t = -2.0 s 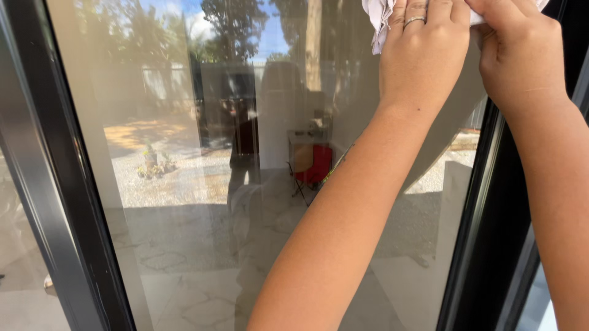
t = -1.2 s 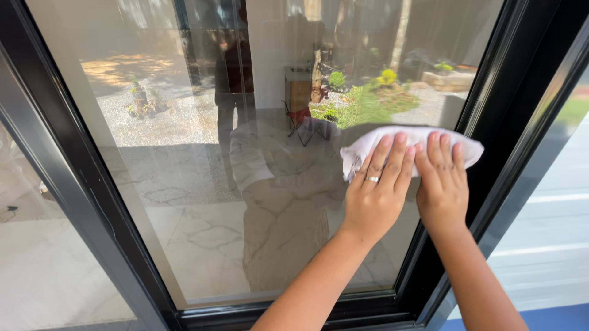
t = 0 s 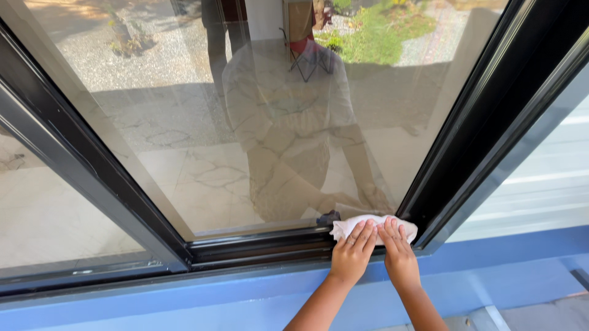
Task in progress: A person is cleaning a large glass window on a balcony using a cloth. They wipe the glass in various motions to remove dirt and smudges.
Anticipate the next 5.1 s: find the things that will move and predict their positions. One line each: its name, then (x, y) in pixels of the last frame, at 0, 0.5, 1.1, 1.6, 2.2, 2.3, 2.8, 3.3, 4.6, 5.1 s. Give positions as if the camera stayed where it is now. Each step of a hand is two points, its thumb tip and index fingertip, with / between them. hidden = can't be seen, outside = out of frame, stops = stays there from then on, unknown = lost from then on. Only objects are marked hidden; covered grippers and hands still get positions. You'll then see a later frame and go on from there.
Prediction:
pale pink cleaning cloth: (374, 228) (366, 240) (337, 244) (276, 250) (231, 257) (231, 257) (196, 278) (216, 286) (220, 275) (214, 245)
left hand: (370, 243)/(379, 233) (361, 258)/(366, 251) (331, 254)/(334, 251) (267, 257)/(271, 252) (214, 265)/(220, 259) (213, 265)/(220, 261) (199, 281)/(189, 261) (178, 275)/(190, 278) (191, 280)/(195, 277) (207, 257)/(202, 243)
right hand: (395, 246)/(381, 232) (381, 258)/(371, 245) (352, 257)/(343, 245) (292, 263)/(283, 252) (243, 266)/(233, 258) (245, 268)/(236, 260) (193, 278)/(198, 279) (245, 290)/(244, 286) (240, 276)/(238, 272) (228, 250)/(248, 242)

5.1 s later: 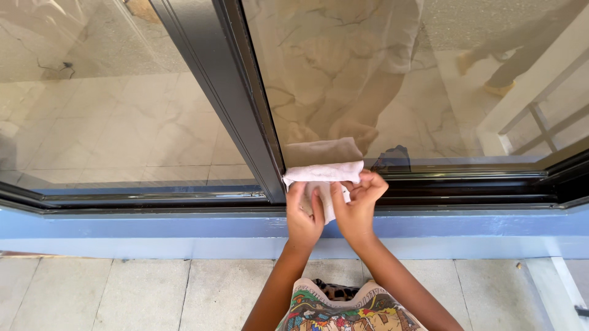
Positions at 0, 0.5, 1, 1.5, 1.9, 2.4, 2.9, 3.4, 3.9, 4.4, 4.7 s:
pale pink cleaning cloth: (323, 184) (325, 180) (325, 186) (332, 185) (358, 185) (426, 181) (489, 177) (510, 176) (524, 176) (536, 167) (532, 158)
left hand: (315, 196)/(309, 180) (317, 200)/(321, 185) (317, 196)/(326, 191) (327, 189)/(337, 189) (356, 189)/(363, 188) (430, 185)/(435, 185) (502, 182)/(500, 183) (525, 183)/(520, 184) (534, 182)/(529, 185) (527, 176)/(551, 165) (541, 177)/(571, 149)
right hand: (336, 190)/(364, 185) (329, 200)/(321, 185) (339, 192)/(333, 186) (349, 188)/(346, 190) (373, 185)/(378, 192) (438, 183)/(443, 185) (499, 179)/(503, 182) (526, 179)/(527, 184) (553, 171)/(550, 173) (531, 174)/(559, 162) (521, 169)/(551, 147)

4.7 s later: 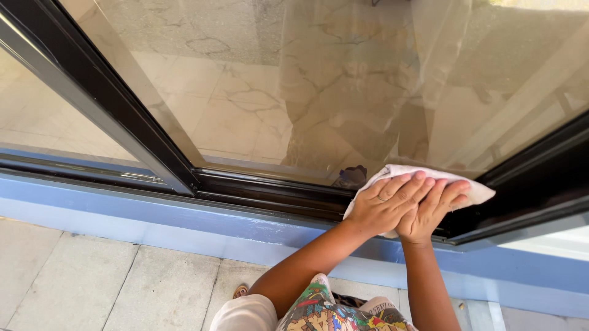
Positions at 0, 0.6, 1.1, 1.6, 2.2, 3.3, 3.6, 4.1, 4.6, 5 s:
pale pink cleaning cloth: (414, 190) (420, 188) (379, 185) (320, 180) (261, 171) (241, 171) (239, 171) (235, 166) (221, 154) (251, 164)
left hand: (407, 209)/(431, 185) (394, 204)/(419, 190) (355, 200)/(373, 185) (304, 194)/(313, 178) (248, 182)/(247, 162) (220, 189)/(227, 173) (241, 193)/(229, 167) (236, 189)/(222, 159) (227, 177)/(214, 151) (248, 193)/(232, 163)
right hand: (416, 202)/(441, 184) (405, 204)/(431, 185) (366, 200)/(388, 182) (311, 194)/(326, 174) (254, 181)/(261, 158) (243, 184)/(247, 161) (245, 176)/(243, 158) (238, 177)/(234, 159) (213, 161)/(198, 143) (236, 176)/(248, 166)

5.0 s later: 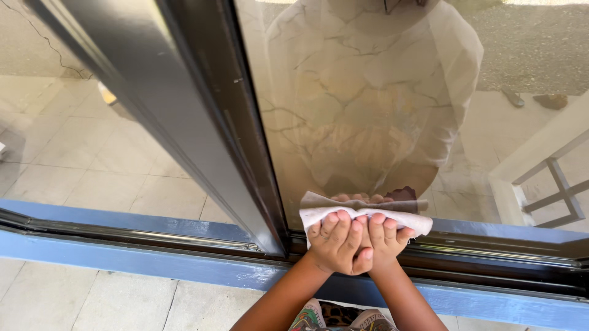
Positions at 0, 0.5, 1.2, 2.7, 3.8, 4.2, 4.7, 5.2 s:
pale pink cleaning cloth: (364, 223) (430, 230) (558, 239) outside (373, 208) (355, 206) (353, 206) (352, 199)
left hand: (367, 259)/(356, 230) (432, 264)/(434, 235) (576, 279)/outside outside (363, 249)/(367, 210) (342, 245)/(341, 208) (344, 244)/(335, 207) (350, 239)/(332, 198)
right hand: (333, 232)/(365, 227) (400, 234)/(435, 235) (529, 244)/(558, 233) (568, 235)/outside (366, 203)/(371, 184) (346, 197)/(347, 181) (338, 201)/(343, 182) (339, 215)/(331, 181)

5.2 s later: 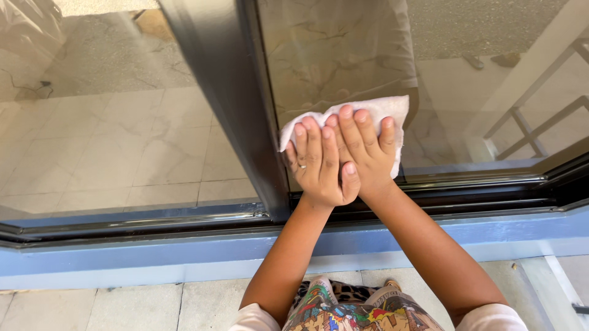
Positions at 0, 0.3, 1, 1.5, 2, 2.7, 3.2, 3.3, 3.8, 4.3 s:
pale pink cleaning cloth: (348, 134) (364, 130) (524, 116) outside outside outside (575, 93) (557, 94) (385, 105) (359, 115)
left hand: (352, 172)/(330, 134) (377, 167)/(349, 131) (546, 154)/(540, 111) outside outside outside (569, 132)/outside (544, 134)/(571, 83) (373, 149)/(368, 98) (347, 152)/(335, 107)
right hand: (337, 155)/(325, 122) (364, 152)/(345, 119) (492, 133)/(502, 101) (588, 125)/outside outside outside (537, 77)/outside (516, 78)/outside (355, 96)/(380, 78) (327, 104)/(347, 86)

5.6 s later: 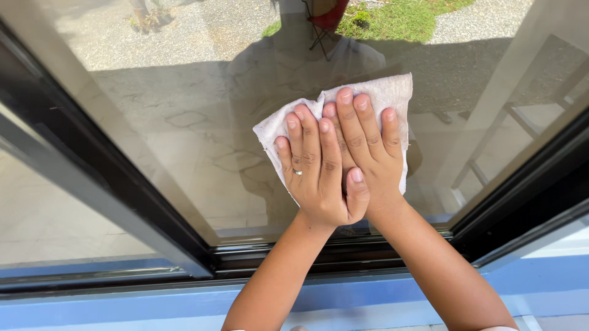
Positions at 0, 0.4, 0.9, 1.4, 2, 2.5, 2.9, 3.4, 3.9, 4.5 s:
pale pink cleaning cloth: (339, 138) (445, 130) (501, 155) (471, 188) (542, 86) (508, 79) (416, 83) (228, 99) (144, 108) (107, 68)
left hand: (351, 177)/(324, 131) (468, 171)/(447, 118) (510, 195)/(518, 152) (485, 221)/(497, 188) outside (558, 124)/outside (428, 118)/(450, 44) (217, 139)/(200, 66) (134, 141)/(94, 76) (97, 101)/(28, 23)
right hand: (319, 147)/(332, 113) (424, 136)/(446, 106) (470, 159)/(519, 142) (467, 202)/(481, 174) (506, 80)/(555, 52) (435, 71)/(483, 41) (394, 45)/(448, 15) (209, 80)/(219, 39) (133, 94)/(113, 43) (107, 65)/outside

